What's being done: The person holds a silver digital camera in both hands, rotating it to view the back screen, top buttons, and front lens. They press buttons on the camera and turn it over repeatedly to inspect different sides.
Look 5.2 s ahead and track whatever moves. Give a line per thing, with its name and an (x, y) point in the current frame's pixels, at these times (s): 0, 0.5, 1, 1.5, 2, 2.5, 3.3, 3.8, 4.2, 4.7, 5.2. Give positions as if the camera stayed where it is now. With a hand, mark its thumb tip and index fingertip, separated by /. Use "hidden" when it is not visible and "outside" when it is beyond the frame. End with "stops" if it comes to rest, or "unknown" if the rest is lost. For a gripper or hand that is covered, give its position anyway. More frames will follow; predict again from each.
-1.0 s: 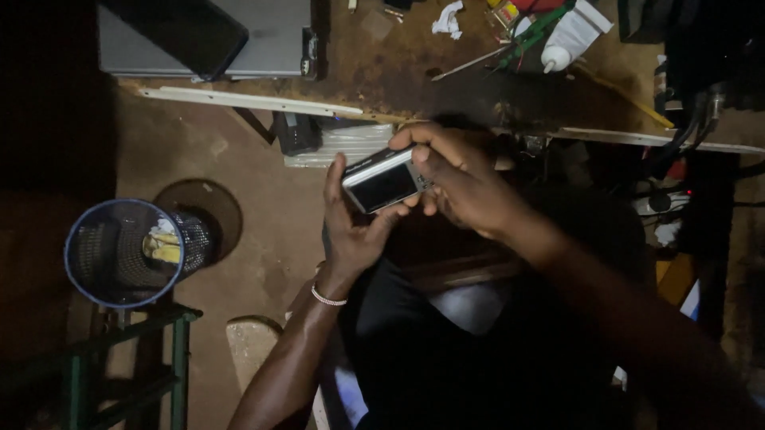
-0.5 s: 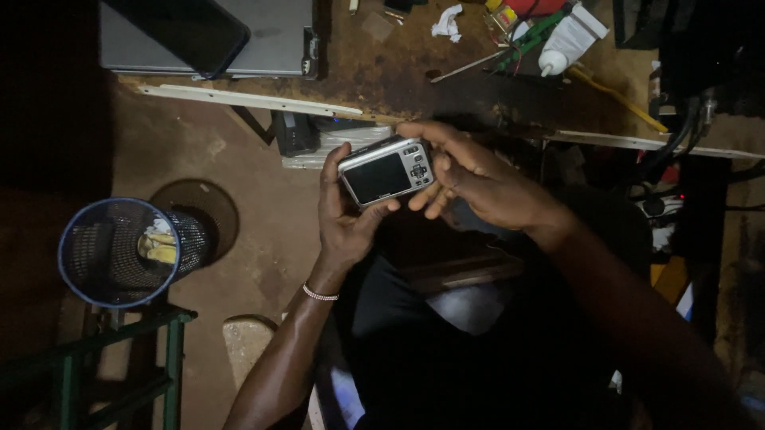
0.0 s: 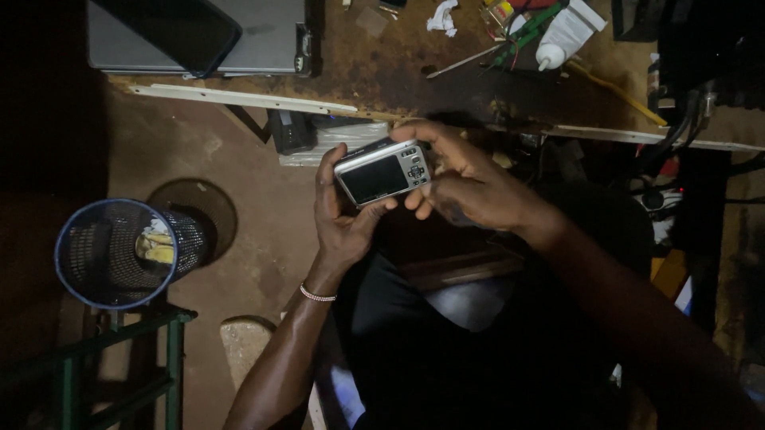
silver digital camera: (382, 172) (388, 173) (435, 105) (437, 107) (440, 112) (456, 205) (474, 237) (308, 210) (279, 223) (292, 230) (289, 244)
left hand: (392, 203)/(335, 146) (396, 203)/(338, 149) (414, 208)/(403, 170) (416, 210)/(409, 181) (412, 206)/(408, 177) (445, 246)/(418, 174) (439, 224)/(450, 218) (254, 254)/(260, 189) (253, 261)/(235, 217) (278, 261)/(251, 231) (314, 279)/(250, 244)
right hand: (427, 184)/(400, 128) (439, 199)/(406, 139) (463, 149)/(470, 67) (464, 145)/(467, 70) (468, 130)/(472, 78) (477, 213)/(482, 176) (487, 238)/(489, 211) (332, 201)/(325, 160) (296, 218)/(281, 169) (290, 247)/(281, 184) (277, 234)/(265, 193)

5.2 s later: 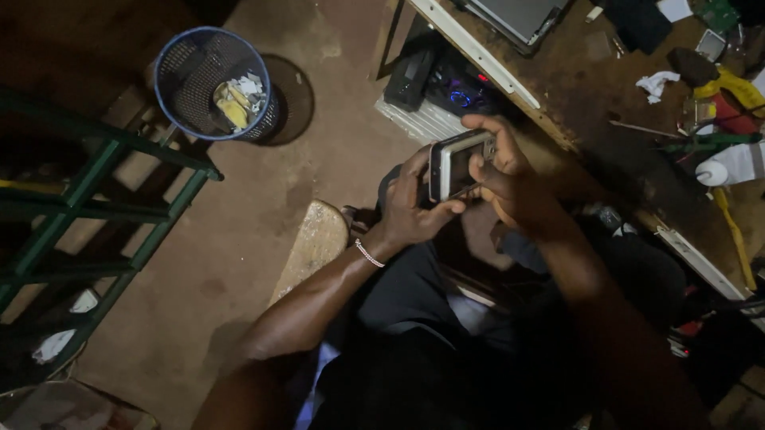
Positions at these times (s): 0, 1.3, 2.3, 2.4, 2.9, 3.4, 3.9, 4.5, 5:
silver digital camera: (461, 166) (436, 181) (453, 205) (452, 205) (453, 201) (457, 198) (459, 199) stops
left hand: (461, 207)/(427, 145) (465, 207)/(437, 143) (462, 222)/(468, 171) (462, 222)/(467, 172) (468, 215)/(469, 179) (472, 213)/(473, 180) (474, 213)/(476, 183) (475, 219)/(478, 192) (473, 219)/(481, 187)
right hand: (467, 151)/(466, 113) (451, 170)/(438, 141) (469, 208)/(458, 178) (469, 208)/(458, 178) (473, 203)/(468, 195) (471, 205)/(482, 194) (475, 206)/(481, 196) (484, 217)/(488, 211) (480, 211)/(491, 198)

